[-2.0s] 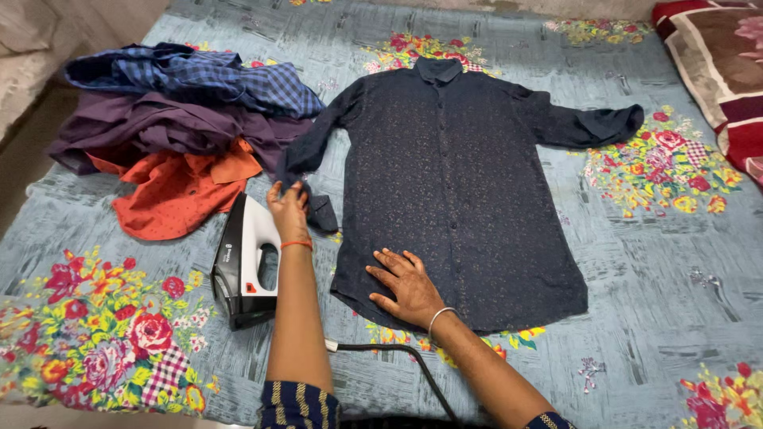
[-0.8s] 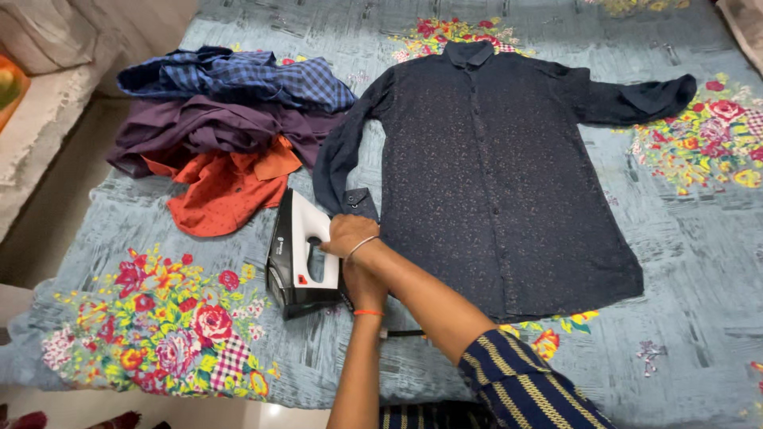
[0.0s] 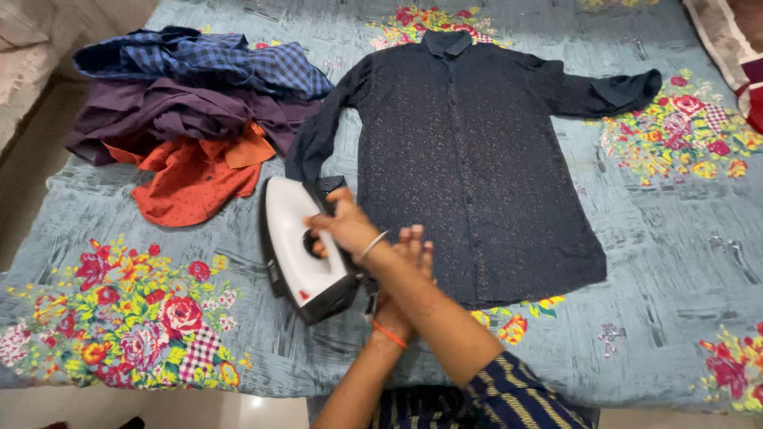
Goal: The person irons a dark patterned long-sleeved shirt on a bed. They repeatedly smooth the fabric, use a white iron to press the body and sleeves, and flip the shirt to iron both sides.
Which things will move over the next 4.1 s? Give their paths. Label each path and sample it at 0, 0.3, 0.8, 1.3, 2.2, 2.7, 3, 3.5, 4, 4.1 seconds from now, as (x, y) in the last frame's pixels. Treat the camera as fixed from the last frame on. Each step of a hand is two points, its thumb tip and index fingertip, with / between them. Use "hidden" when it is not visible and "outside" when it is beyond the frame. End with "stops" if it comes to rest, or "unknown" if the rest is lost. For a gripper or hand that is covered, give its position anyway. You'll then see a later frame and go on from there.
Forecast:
white and black electric iron: (305, 248) (445, 194) (510, 223) (516, 175) (524, 145) (512, 107) (520, 161) (510, 113) (502, 76) (505, 79)
left hand: (434, 282)/(426, 247) (486, 312)/(495, 302) (481, 228)/(465, 189) (483, 237)/(469, 199) (503, 224)/(488, 189) (503, 223)/(486, 185) (506, 223)/(481, 185) (512, 224)/(486, 184) (507, 239)/(484, 198) (507, 238)/(482, 196)
right hand: (307, 221)/(328, 200) (448, 167)/(468, 144) (511, 195)/(528, 185) (510, 156)/(526, 131) (527, 129)/(534, 105) (510, 94)/(516, 68) (519, 162)/(505, 127) (507, 101)/(508, 74) (506, 60)/(513, 42) (509, 62)/(517, 45)

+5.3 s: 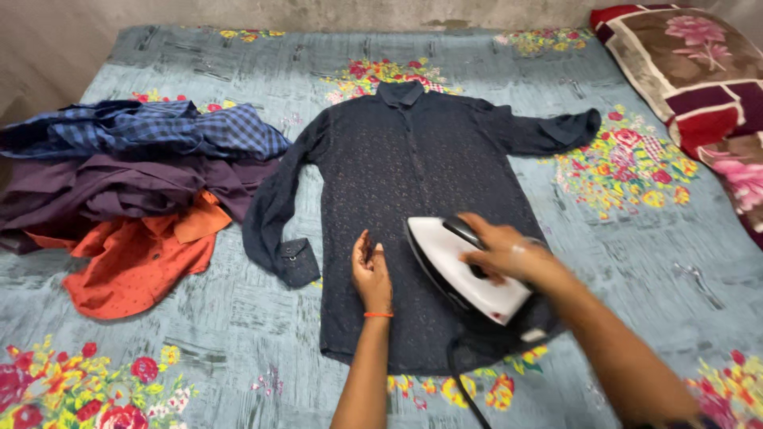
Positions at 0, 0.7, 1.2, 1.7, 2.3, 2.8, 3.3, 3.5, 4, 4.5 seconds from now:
white and black electric iron: (469, 269) (381, 142) (374, 177) (392, 294) (439, 409) (380, 308) (380, 286) (387, 341) (227, 362) (220, 356)
left hand: (379, 248)/(368, 234) (376, 255)/(363, 243) (368, 246)/(350, 234) (335, 266)/(312, 257) (355, 304)/(342, 281) (342, 311)/(332, 284) (337, 309)/(327, 288) (318, 312)/(296, 293) (291, 324)/(266, 299) (319, 277)/(297, 267)
right hand: (464, 261)/(458, 224) (378, 121)/(388, 106) (365, 165)/(364, 138) (381, 285)/(370, 249) (425, 394)/(424, 337) (362, 280)/(377, 250) (360, 264)/(370, 237) (374, 322)/(376, 282) (283, 318)/(259, 322) (334, 334)/(329, 323)

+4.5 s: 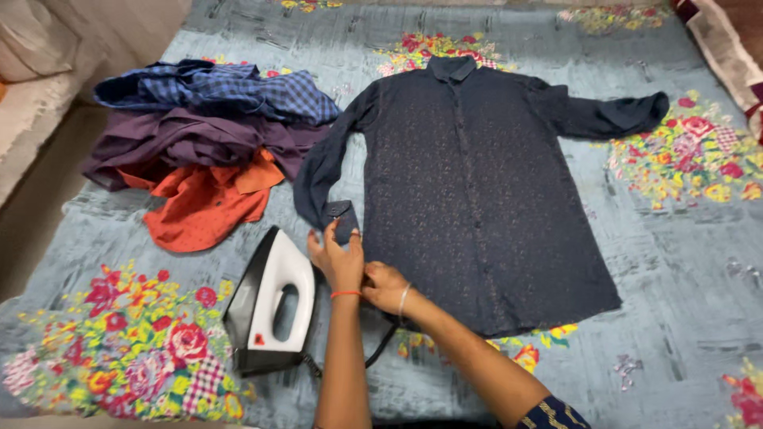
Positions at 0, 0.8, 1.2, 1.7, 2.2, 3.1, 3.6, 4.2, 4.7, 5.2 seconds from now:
dark patterned long-sleeved shirt: (472, 191) (466, 191) (458, 201) (459, 201) (457, 207) (462, 194) (461, 195) (463, 192) (459, 189) (470, 187)
left hand: (354, 233)/(335, 222) (466, 219)/(446, 198) (455, 222)/(435, 204) (458, 223)/(439, 204) (457, 222)/(439, 205) (394, 142)/(359, 125) (449, 181)/(405, 156) (461, 197)/(456, 201) (498, 217)/(483, 185) (486, 216)/(471, 186)
right hand: (363, 289)/(359, 279) (501, 217)/(504, 207) (561, 223)/(571, 202) (529, 247)/(542, 224) (569, 234)/(563, 241) (559, 269)/(562, 262) (553, 272)/(558, 261) (554, 269)/(557, 261) (572, 268)/(578, 266) (507, 263)/(507, 255)

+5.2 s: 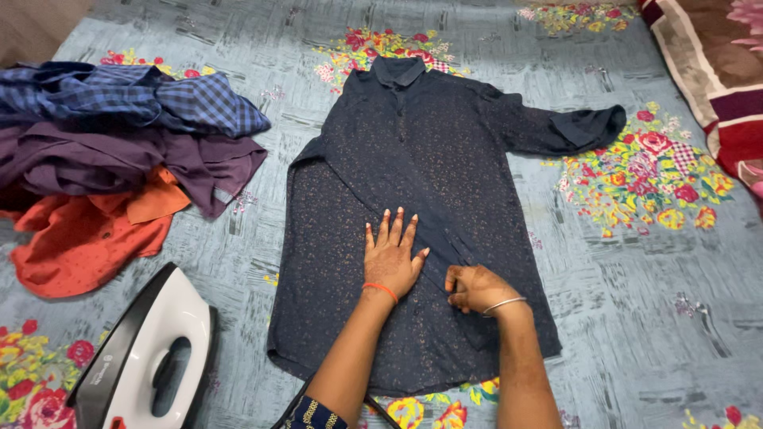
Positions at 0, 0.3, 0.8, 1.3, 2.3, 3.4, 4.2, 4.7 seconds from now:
white and black electric iron: (149, 355) (149, 355) (176, 355) (181, 344) (426, 225) (448, 200) (597, 336) (594, 334)
left hand: (428, 250)/(414, 215) (402, 284)/(395, 251) (233, 347)/(213, 322) (225, 346)/(227, 325) (377, 217)/(354, 189) (342, 158)/(324, 135) (443, 232)/(426, 197) (416, 211)/(417, 198)
right hand: (451, 302)/(452, 293) (438, 301)/(444, 295) (281, 399)/(281, 387) (283, 391)/(283, 382) (438, 227)/(435, 211) (459, 192)/(462, 165) (628, 314)/(605, 314) (594, 206)/(593, 193)

